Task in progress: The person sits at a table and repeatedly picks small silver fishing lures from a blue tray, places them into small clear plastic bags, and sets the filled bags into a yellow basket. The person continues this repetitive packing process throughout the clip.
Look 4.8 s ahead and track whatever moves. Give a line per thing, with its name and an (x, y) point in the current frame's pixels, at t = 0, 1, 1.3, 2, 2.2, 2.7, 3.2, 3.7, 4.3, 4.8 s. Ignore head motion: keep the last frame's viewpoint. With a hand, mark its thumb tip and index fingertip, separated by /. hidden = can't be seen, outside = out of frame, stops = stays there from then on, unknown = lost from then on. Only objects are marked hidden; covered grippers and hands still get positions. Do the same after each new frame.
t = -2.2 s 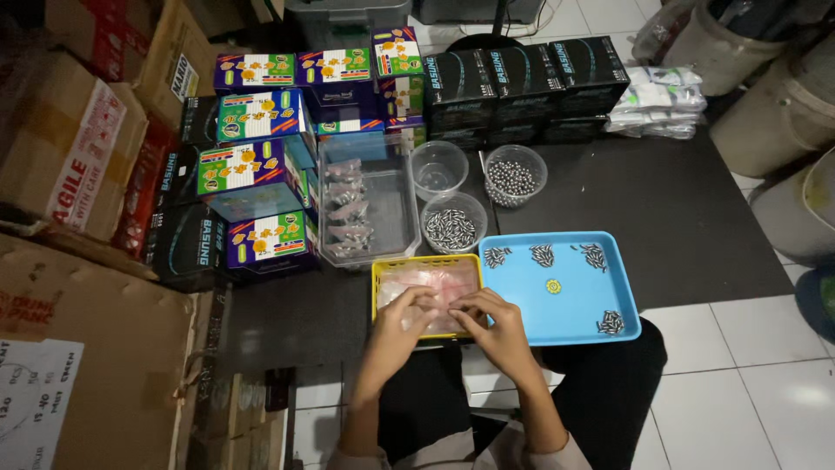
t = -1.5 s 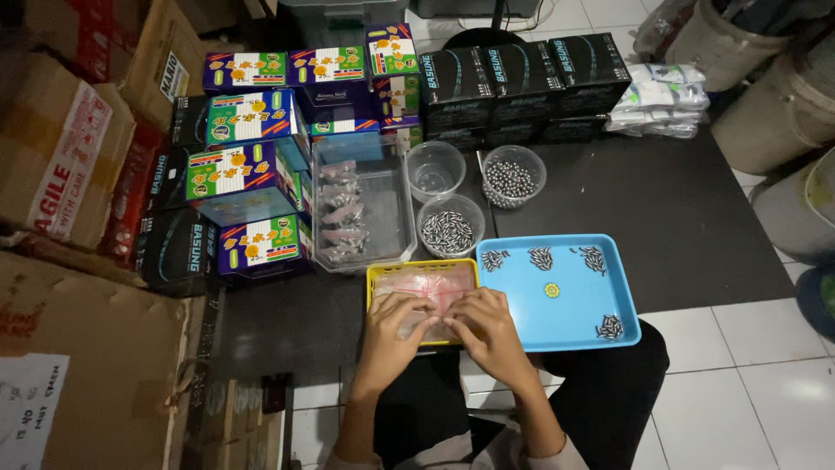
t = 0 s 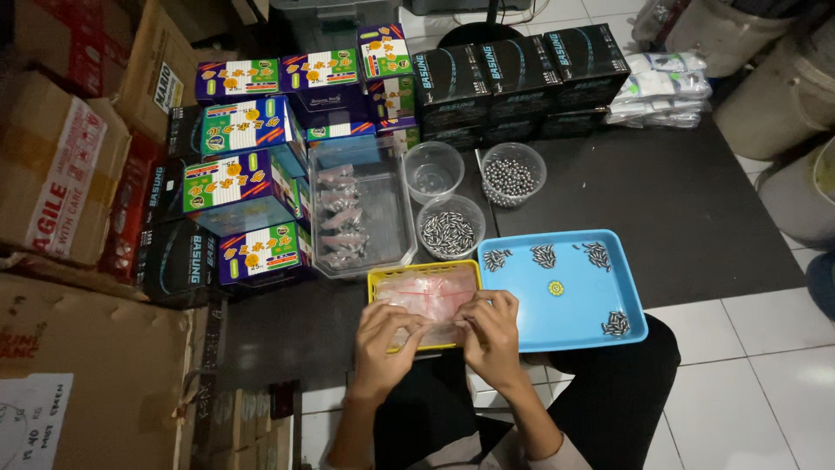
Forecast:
small clear zip bag: (440, 332) (393, 257) (374, 233) (379, 243) (373, 241) (371, 242) (370, 248) (364, 251) (357, 256) (357, 256)
left hand: (427, 324)/(421, 327) (362, 251)/(364, 244) (363, 254)/(360, 252) (374, 261)/(367, 256) (357, 260)/(352, 256) (353, 240)/(357, 228) (362, 256)/(355, 254) (370, 251)/(372, 235) (426, 309)/(427, 283) (421, 314)/(417, 303)
right hand: (466, 320)/(462, 326) (407, 247)/(414, 251) (373, 207)/(376, 205) (382, 219)/(379, 219) (378, 223)/(374, 221) (395, 243)/(369, 231) (401, 250)/(373, 229) (414, 252)/(404, 250) (465, 316)/(460, 305) (464, 329)/(464, 297)

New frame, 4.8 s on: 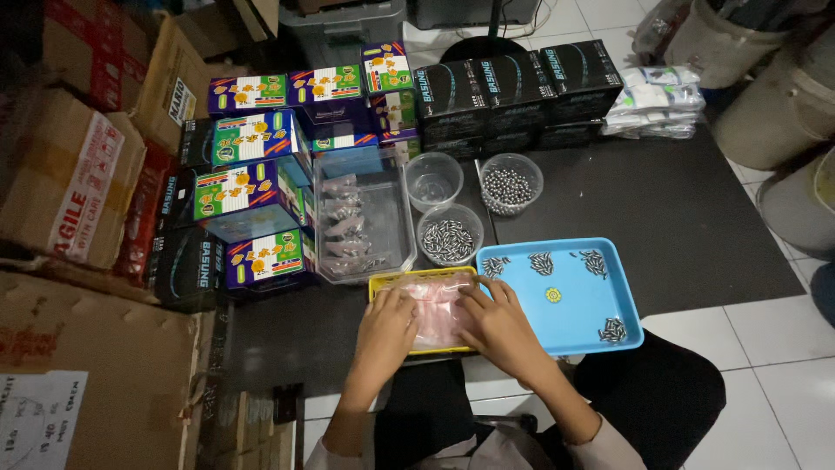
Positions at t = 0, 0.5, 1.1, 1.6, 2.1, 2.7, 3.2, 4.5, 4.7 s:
small clear zip bag: hidden hidden (480, 327) (541, 328) (573, 320) (584, 312) hidden (539, 299) (500, 332)
left hand: (418, 319)/(414, 308) (424, 326)/(420, 316) (486, 352)/(469, 306) (553, 328)/(551, 330) (582, 303)/(564, 316) (592, 332)/(600, 299) (602, 330)/(604, 289) (550, 314)/(543, 301) (530, 333)/(516, 332)
right hand: (459, 334)/(459, 302) (459, 323)/(458, 312) (514, 315)/(501, 309) (571, 332)/(580, 286) (592, 305)/(589, 303) (608, 312)/(597, 314) (599, 316)/(583, 314) (580, 307)/(556, 304) (568, 278)/(542, 258)

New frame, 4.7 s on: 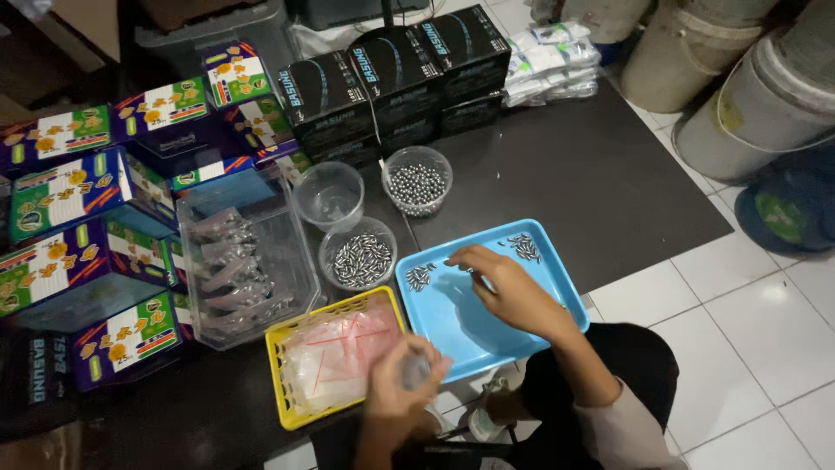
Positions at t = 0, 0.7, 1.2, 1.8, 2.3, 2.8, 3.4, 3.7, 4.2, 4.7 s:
yellow plastic basket: (339, 356) (339, 356) (339, 356) (339, 356) (339, 356) (339, 353) (273, 384) stops
small clear zip bag: (415, 369) (438, 407) (437, 403) (436, 404) (431, 403) (451, 394) (391, 419) (400, 411) (424, 313) (407, 330)
bunch of small silver lures: (419, 277) (411, 282) (422, 308) (439, 350) stops
left hand: (450, 361)/(433, 365) (451, 391)/(451, 383) (450, 387)/(442, 401) (454, 389)/(445, 400) (452, 391)/(440, 404) (476, 393)/(455, 390) (406, 401)/(396, 420) (419, 393)/(412, 409) (455, 300)/(437, 308) (432, 313)/(419, 324)
right hand: (482, 282)/(448, 266) (438, 305)/(400, 271) (419, 300)/(403, 285) (470, 327)/(428, 300) (463, 325)/(421, 314) (467, 352)/(435, 328) (454, 347)/(433, 323) (454, 349)/(434, 326) (450, 341)/(447, 333) (449, 335)/(449, 325)

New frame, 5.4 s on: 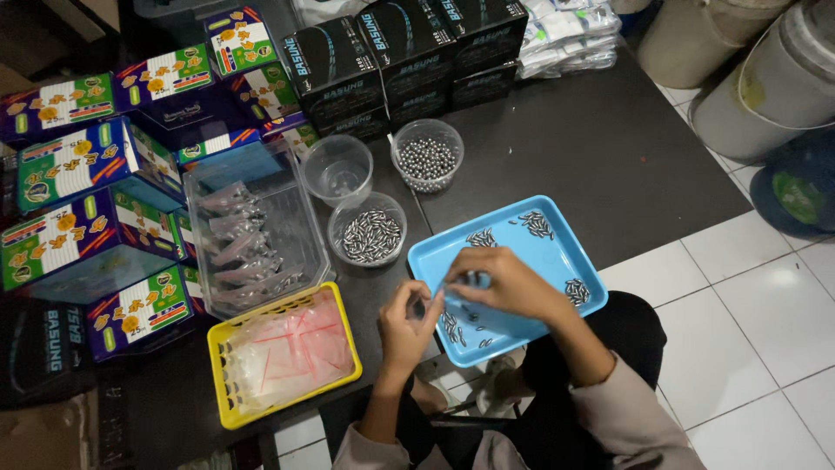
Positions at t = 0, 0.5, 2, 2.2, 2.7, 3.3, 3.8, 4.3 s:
left hand: (440, 294)/(429, 298) (439, 292)/(421, 295) (441, 311)/(419, 279) (442, 311)/(423, 282) (444, 310)/(426, 279) (426, 311)/(401, 290) (425, 305)/(404, 278) (409, 302)/(412, 284)
right hand: (449, 293)/(447, 289) (457, 301)/(458, 292) (456, 324)/(459, 314) (457, 323)/(459, 317) (446, 296)/(447, 289) (481, 322)/(478, 313) (453, 302)/(456, 299) (432, 305)/(426, 307)

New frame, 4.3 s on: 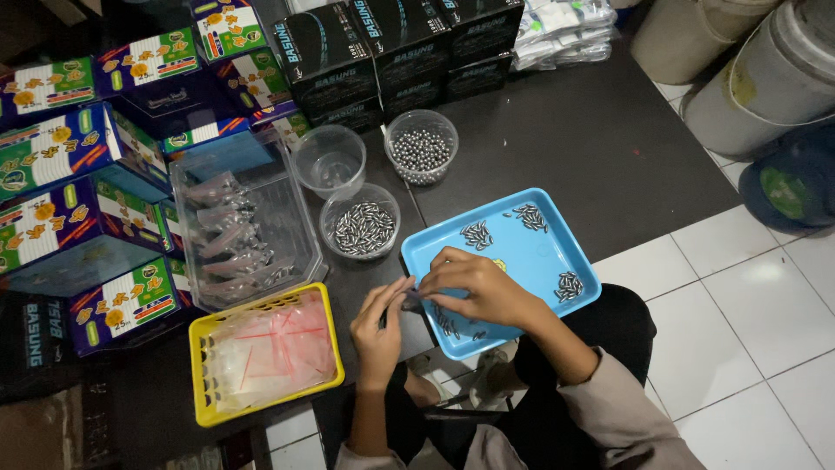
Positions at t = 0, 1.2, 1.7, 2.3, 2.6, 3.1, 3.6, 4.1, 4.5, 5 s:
small clear zip bag: (414, 295) (405, 293) (404, 286) (396, 294) (388, 302) (380, 313) (413, 295) stops
left hand: (402, 294)/(404, 276) (386, 290)/(390, 281) (384, 286)/(385, 277) (382, 291)/(378, 290) (372, 307)/(360, 302) (360, 316)/(346, 310) (397, 301)/(396, 298) (398, 299)/(389, 296) stops
right hand: (425, 297)/(419, 299) (417, 287)/(416, 286) (424, 276)/(425, 271) (421, 314)/(424, 308) (414, 309)/(415, 299) (410, 312)/(414, 305) (426, 290)/(422, 286) (439, 280)/(433, 277) (447, 307)/(449, 302) (440, 290)/(438, 283)

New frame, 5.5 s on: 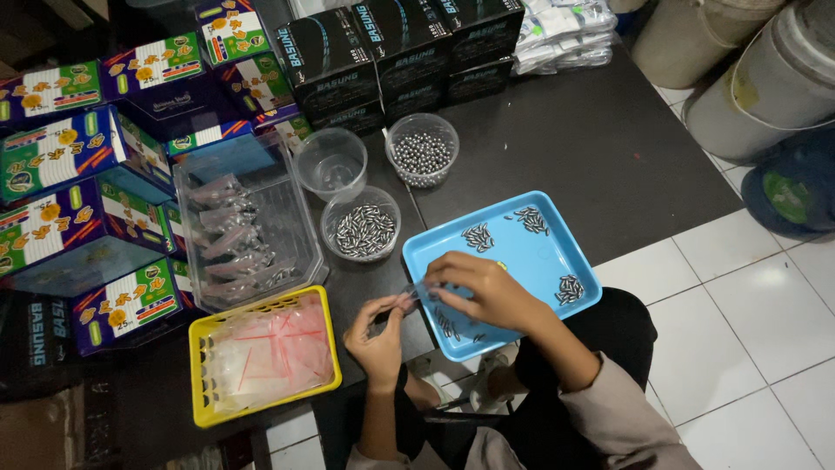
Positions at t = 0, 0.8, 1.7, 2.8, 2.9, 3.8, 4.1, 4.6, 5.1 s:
right hand: (432, 290)/(425, 286) (425, 284)/(423, 276) (438, 308)/(440, 301) (441, 319)/(446, 310) (445, 319)/(447, 312) (436, 280)/(436, 276) (447, 308)/(438, 304) (441, 321)/(440, 310) (428, 297)/(428, 288)

